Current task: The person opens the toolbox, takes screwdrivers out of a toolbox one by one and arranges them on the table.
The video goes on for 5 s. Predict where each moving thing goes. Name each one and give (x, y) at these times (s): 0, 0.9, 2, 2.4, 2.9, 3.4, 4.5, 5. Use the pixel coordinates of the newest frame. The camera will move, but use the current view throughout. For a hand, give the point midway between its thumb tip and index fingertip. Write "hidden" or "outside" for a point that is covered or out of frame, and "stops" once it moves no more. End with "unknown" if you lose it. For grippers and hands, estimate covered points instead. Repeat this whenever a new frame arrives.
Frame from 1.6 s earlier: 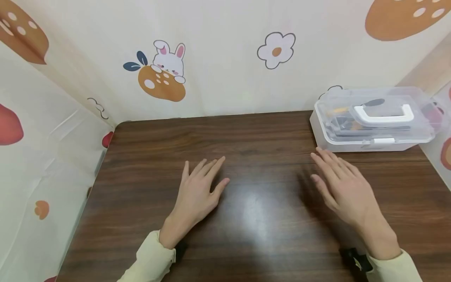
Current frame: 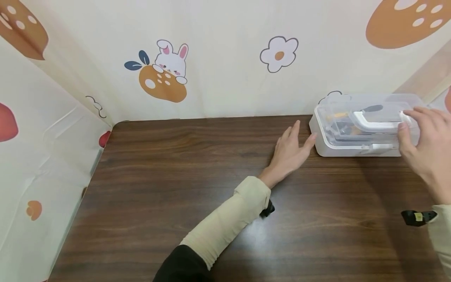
white plastic toolbox with clear lid: (370, 125) (369, 126) (354, 139) (345, 147) (336, 160) (327, 172) (299, 193) (293, 194)
left hand: (309, 126) (338, 119) (311, 122) (303, 125) (292, 127) (285, 129) (273, 134) (271, 132)
right hand: (410, 117) (416, 117) (393, 140) (381, 152) (362, 176) (337, 197) (270, 224) (301, 221)

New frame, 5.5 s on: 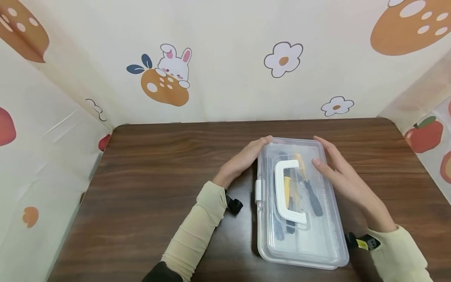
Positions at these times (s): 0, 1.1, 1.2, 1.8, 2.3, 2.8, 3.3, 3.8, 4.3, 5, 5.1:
left hand: (273, 138) (260, 142) (254, 151) (259, 189) (259, 191) (258, 190) (262, 196) (253, 199) (242, 202) (254, 204) (255, 202)
right hand: (317, 149) (305, 147) (305, 148) (306, 146) stops

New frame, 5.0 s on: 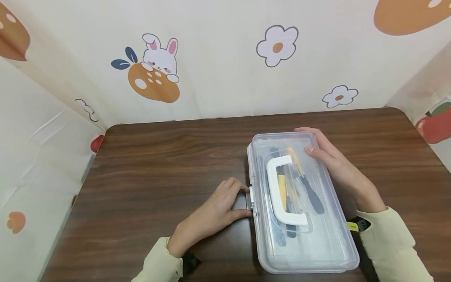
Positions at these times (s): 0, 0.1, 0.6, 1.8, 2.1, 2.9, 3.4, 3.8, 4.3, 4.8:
white plastic toolbox with clear lid: (301, 201) (301, 202) (300, 201) (311, 200) (312, 199) (302, 205) (299, 206) (301, 209) (307, 208) (320, 207)
right hand: (303, 138) (302, 138) (276, 141) (318, 122) (325, 121) (295, 139) (276, 146) (252, 150) (267, 142) (344, 118)

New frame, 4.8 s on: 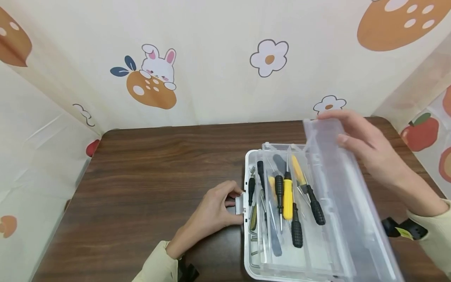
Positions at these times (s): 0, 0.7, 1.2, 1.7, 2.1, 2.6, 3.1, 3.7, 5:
white plastic toolbox with clear lid: (309, 210) (331, 211) (335, 213) (321, 209) (292, 199) (259, 189) (243, 185) stops
left hand: (244, 209) (245, 209) (244, 195) (234, 179) (213, 173) (189, 165) (177, 162) (177, 161) (195, 170)
right hand: (330, 126) (402, 151) (390, 171) (367, 173) (336, 166) (305, 160) (295, 150) (288, 125) (287, 126)

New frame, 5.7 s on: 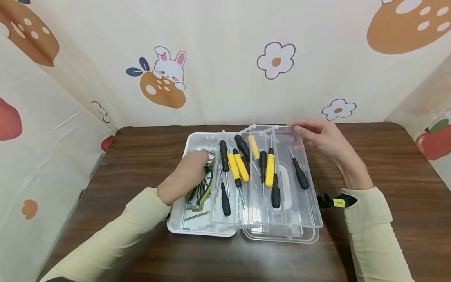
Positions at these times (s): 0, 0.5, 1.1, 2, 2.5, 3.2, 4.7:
small black screwdriver: hidden (194, 141) (146, 137) (159, 154) (158, 155) (153, 159) (153, 159)
yellow screwdriver with black collar: (236, 175) (236, 175) (236, 175) (236, 175) (236, 175) (236, 178) (227, 174)
left hand: (202, 166) (198, 143) (151, 137) (163, 155) (185, 150) (236, 180) (226, 174)

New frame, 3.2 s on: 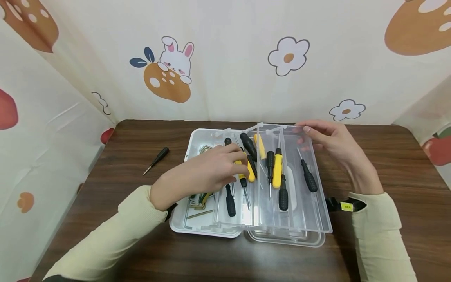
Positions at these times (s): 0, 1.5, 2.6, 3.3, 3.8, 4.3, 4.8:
yellow screwdriver with black collar: (242, 178) (233, 173) (163, 152) (162, 168) (163, 171) (158, 179) hidden
left hand: (241, 180) (232, 173) (162, 156) (157, 174) (159, 175) (166, 165) (207, 154)

